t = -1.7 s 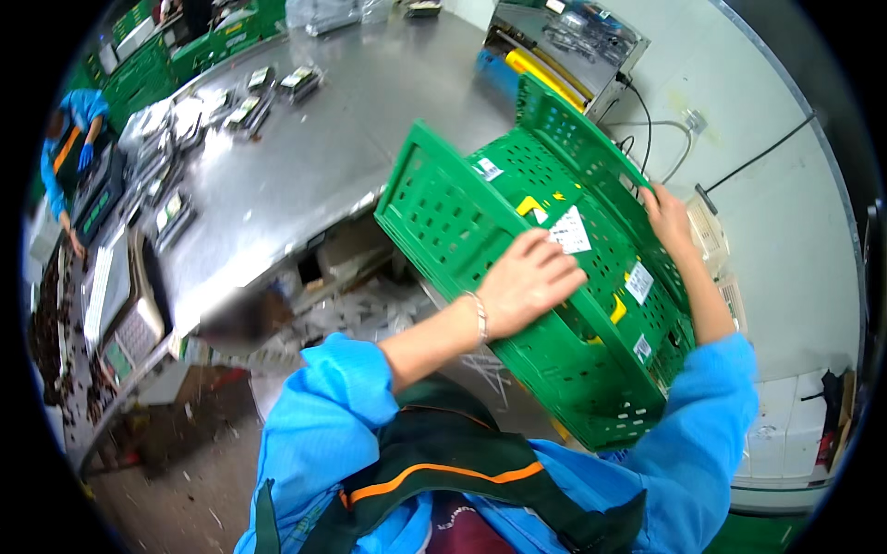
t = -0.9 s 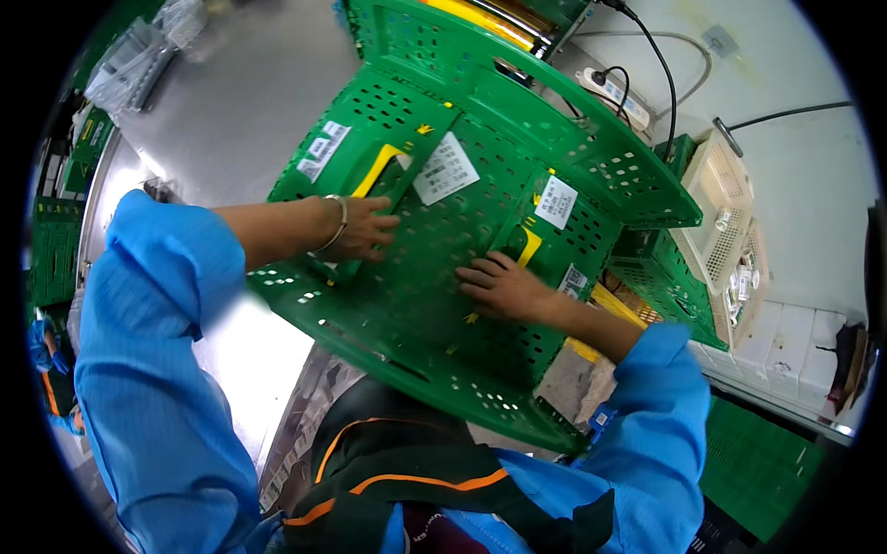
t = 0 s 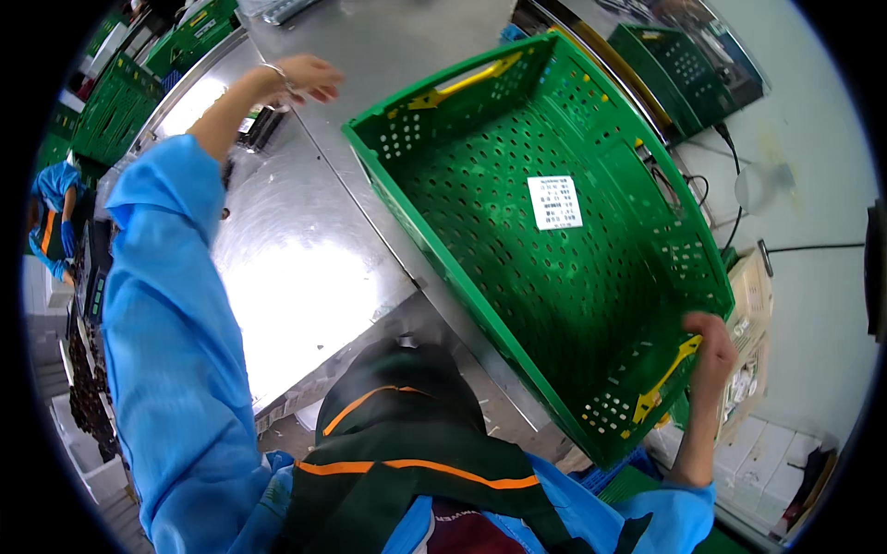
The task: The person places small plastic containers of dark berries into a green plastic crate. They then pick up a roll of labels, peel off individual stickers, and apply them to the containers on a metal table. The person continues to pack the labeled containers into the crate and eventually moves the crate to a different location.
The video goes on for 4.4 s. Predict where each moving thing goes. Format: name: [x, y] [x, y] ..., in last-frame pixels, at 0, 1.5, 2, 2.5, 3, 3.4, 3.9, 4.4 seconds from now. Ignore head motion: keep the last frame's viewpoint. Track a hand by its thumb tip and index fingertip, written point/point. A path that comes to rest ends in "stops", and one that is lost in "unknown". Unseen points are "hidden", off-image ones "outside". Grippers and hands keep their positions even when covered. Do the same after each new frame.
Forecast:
green plastic crate with yellow latches: [541, 235] [575, 232] [589, 221] [601, 229] [600, 220] [600, 222] [597, 219] [603, 223]
small white printed sticker: hidden [544, 212] [563, 175] stops
white barcode sticker: hidden hidden hidden [693, 236] [693, 246] [697, 250] [693, 251] [699, 264]
left hand: [344, 73]/[338, 81] [550, 205]/[563, 200] [568, 172]/[597, 165] [550, 211]/[570, 195] [506, 238]/[526, 223] [515, 231]/[524, 223] [504, 233]/[513, 229] [517, 234]/[528, 231]
right hand: [707, 324]/[690, 328] [751, 369]/[752, 364] [683, 283]/[680, 269] [708, 262]/[698, 253] [704, 263]/[696, 258] [703, 265]/[698, 261] [694, 264]/[688, 263] [700, 271]/[693, 265]

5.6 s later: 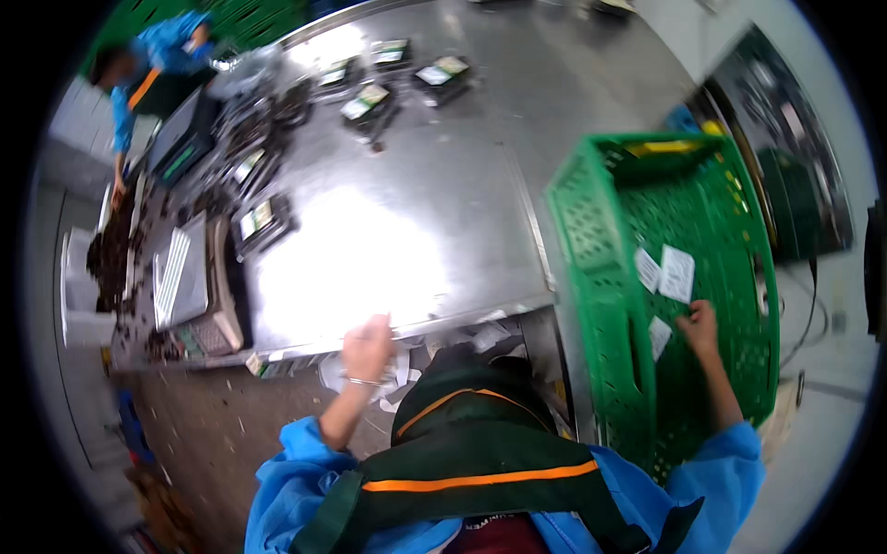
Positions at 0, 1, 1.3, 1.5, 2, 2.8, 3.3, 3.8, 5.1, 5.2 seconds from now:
clear container of dark berries: [261, 224] [261, 224] [283, 257] [304, 309] stops
clear container of dark berries: [251, 172] [266, 166] [292, 174] [322, 174] [322, 174] [322, 174] [325, 227] [476, 96] [667, 236] [664, 233]
clear container of dark berries: [367, 107] [367, 107] [367, 107] [367, 107] [367, 107] [382, 124] [346, 217] [521, 94] [652, 332] [670, 297]
clear container of dark berries: [334, 78] [334, 78] [334, 78] [334, 78] [380, 86] [345, 113] [289, 222] [397, 73] [656, 170] [652, 170]
clear container of dark berries: [389, 57] [389, 57] [389, 57] [389, 57] [438, 52] [408, 96] [371, 200] [559, 81] [694, 347] [686, 354]
clear container of dark berries: [441, 78] [482, 91] [464, 167] [437, 171] stops
left hand: [387, 317]/[390, 334] [286, 194]/[268, 178] [342, 235]/[313, 214] [347, 139]/[336, 122] [384, 96]/[357, 89] [343, 112]/[356, 121] [291, 226]/[306, 232] [361, 79]/[406, 75] [608, 232]/[658, 231] [597, 203]/[643, 216]
right hand: [681, 318]/[693, 306] [523, 101]/[525, 113] [526, 162]/[542, 148] [455, 52]/[477, 54] [517, 66]/[510, 70] [452, 103]/[448, 110] [392, 199]/[395, 198] [614, 116]/[591, 107] [661, 344]/[665, 355] [688, 339]/[698, 337]

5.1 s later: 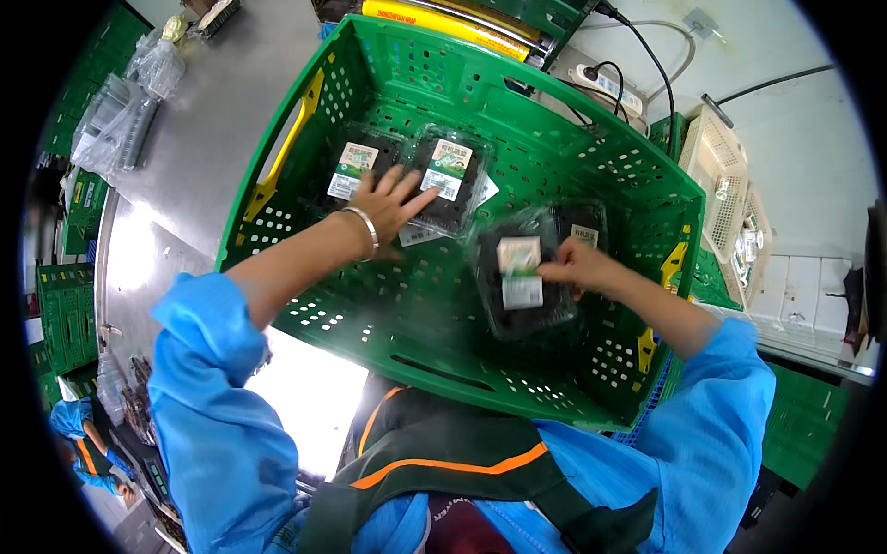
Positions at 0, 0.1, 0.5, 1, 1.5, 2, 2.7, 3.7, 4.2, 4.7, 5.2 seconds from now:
clear container of dark berries: [320, 510] [320, 510] [320, 510] [320, 510] [301, 482] [277, 315] hidden hidden hidden hidden hidden
clear container of dark berries: [523, 273] [507, 228] [507, 228] [507, 228] [507, 228] [507, 228] hidden hidden hidden hidden hidden
clear container of dark berries: [579, 235] [577, 250] [511, 216] [529, 228] [552, 243] [583, 264] hidden hidden hidden hidden hidden
clear container of dark berries: [254, 386] [254, 386] [254, 386] [254, 386] [226, 403] [514, 293] hidden hidden hidden hidden hidden
clear container of dark berries: hidden hidden hidden hidden hidden hidden hidden [217, 504] [217, 504] [223, 421] [261, 463]
left hand: [395, 246]/[433, 188] [361, 235]/[404, 197] [286, 174]/[279, 142] [306, 512]/[299, 522] [303, 482]/[296, 491] [251, 283]/[279, 274] [350, 477]/[355, 468] outside outside outside outside/[310, 550]
right hand: [541, 276]/[559, 268] [560, 255]/[575, 219] [552, 269]/[546, 208] [250, 327]/[233, 283] [231, 402]/[239, 370] [551, 285]/[533, 289] [390, 285]/[370, 257] outside [168, 501]/[149, 488] [225, 417]/[189, 389] [238, 463]/[236, 454]

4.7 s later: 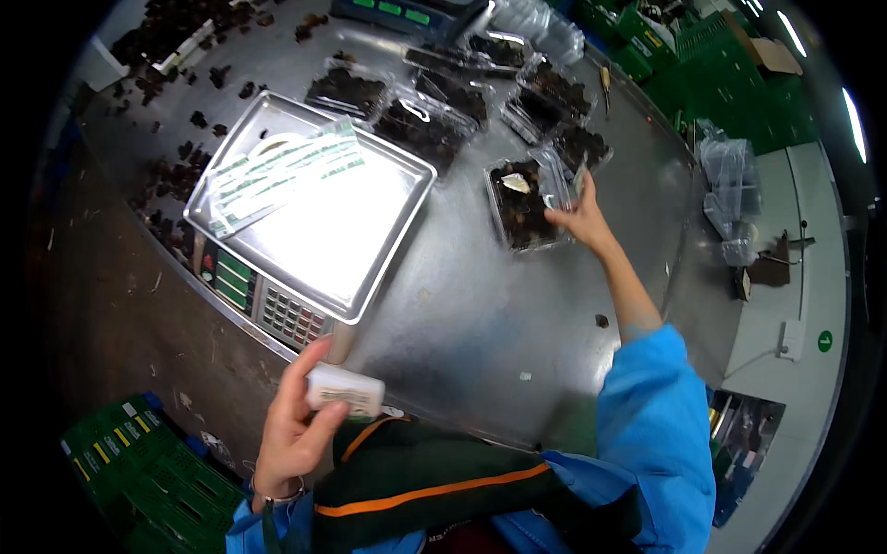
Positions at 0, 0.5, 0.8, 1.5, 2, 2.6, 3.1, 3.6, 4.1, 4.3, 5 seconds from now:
strip of green and white labels: [344, 391] [395, 394] [399, 388] [485, 406] [424, 412] [384, 419] [417, 435] [386, 431] [125, 468] [341, 450] [419, 385]
clear container of dark berries: [527, 202] [516, 283] stops
clear container of dark berries: [582, 147] [582, 147] [582, 147] [582, 147] [563, 315] [571, 344] stops
clear container of dark berries: [534, 114] [534, 114] [534, 114] [534, 114] [534, 114] [503, 184] [543, 205] stops
left hand: [343, 405]/[343, 362] [398, 383]/[402, 376] [394, 380]/[391, 372] [482, 404]/[477, 399] [426, 423]/[425, 377] [382, 423]/[379, 397] [427, 397]/[410, 406] [373, 455]/[362, 432] [172, 439]/[135, 399] [329, 470]/[297, 382] [418, 381]/[414, 364]
right hand: [548, 224]/[585, 184] [558, 272]/[556, 262] [552, 222]/[581, 190] [582, 352]/[591, 328] [572, 316]/[577, 290] [530, 188]/[539, 198] [509, 353]/[486, 307] [479, 342]/[451, 293] [691, 213]/[689, 190] [665, 188]/[660, 171] [448, 142]/[480, 104]

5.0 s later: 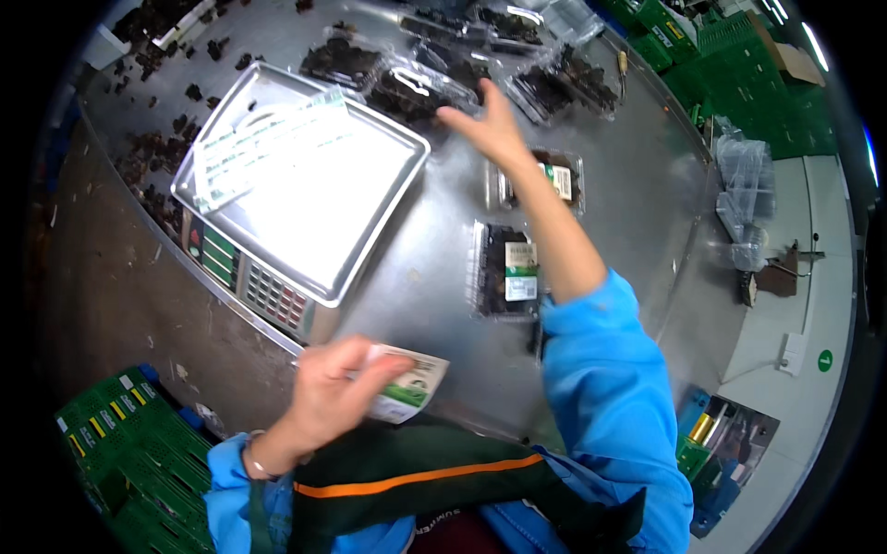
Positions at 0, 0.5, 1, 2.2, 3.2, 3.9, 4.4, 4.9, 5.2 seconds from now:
strip of green and white labels: [402, 382] [377, 415] [443, 446] [324, 410] [407, 370] [410, 388] [373, 360] [422, 361] [381, 365]
clear container of dark berries: [416, 90] [527, 318] [494, 403] [516, 378] [566, 421] stops
left hand: [400, 378]/[399, 360] [376, 405]/[376, 397] [425, 444]/[409, 447] [329, 443]/[304, 369] [395, 355]/[397, 352] [408, 397]/[403, 391] [362, 373]/[366, 350] [419, 349]/[415, 346] [394, 384]/[396, 359]
right hand: [452, 130]/[488, 92] [536, 377]/[539, 371] [485, 440]/[486, 431] [551, 386]/[565, 379] [559, 182]/[586, 169] [514, 306]/[514, 291] [557, 129]/[573, 136] [526, 253]/[536, 227] [566, 176]/[565, 163]

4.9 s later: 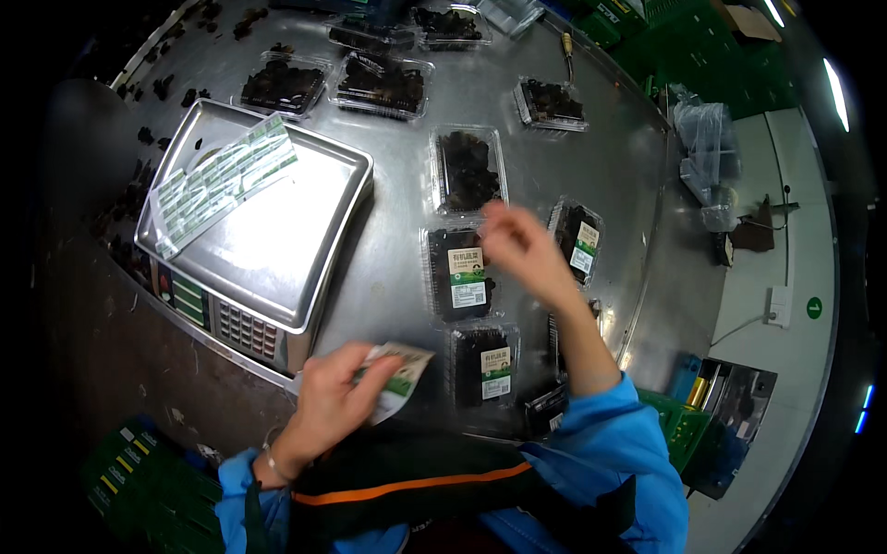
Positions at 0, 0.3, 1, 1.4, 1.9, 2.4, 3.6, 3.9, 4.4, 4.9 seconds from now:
strip of green and white labels: [395, 377] [356, 387] [329, 391] [409, 411] [314, 456] [360, 407] [369, 435] [385, 448] [373, 446] [281, 493]
clear container of dark berries: [550, 104] [550, 104] [564, 132] [500, 314] [516, 315] [564, 320] [576, 357] stops
clear container of dark berries: [380, 84] [380, 84] [380, 84] [380, 84] [380, 84] [380, 84] [474, 298] [379, 334] stops
left hand: [390, 365]/[386, 362] [371, 404]/[370, 378] [321, 379]/[324, 374] [406, 402]/[402, 397] [329, 474]/[282, 401] [348, 398]/[350, 390] [353, 424]/[353, 416] [378, 447]/[374, 442] [368, 440]/[371, 435] [291, 497]/[253, 458]
right hand: [488, 249]/[496, 220] [517, 163]/[515, 150] [571, 156]/[568, 157] [526, 353]/[534, 340] [522, 302]/[529, 273] [504, 330]/[510, 299] [524, 276]/[528, 263] [414, 410]/[406, 363] [420, 346]/[430, 306] [401, 325]/[407, 284]

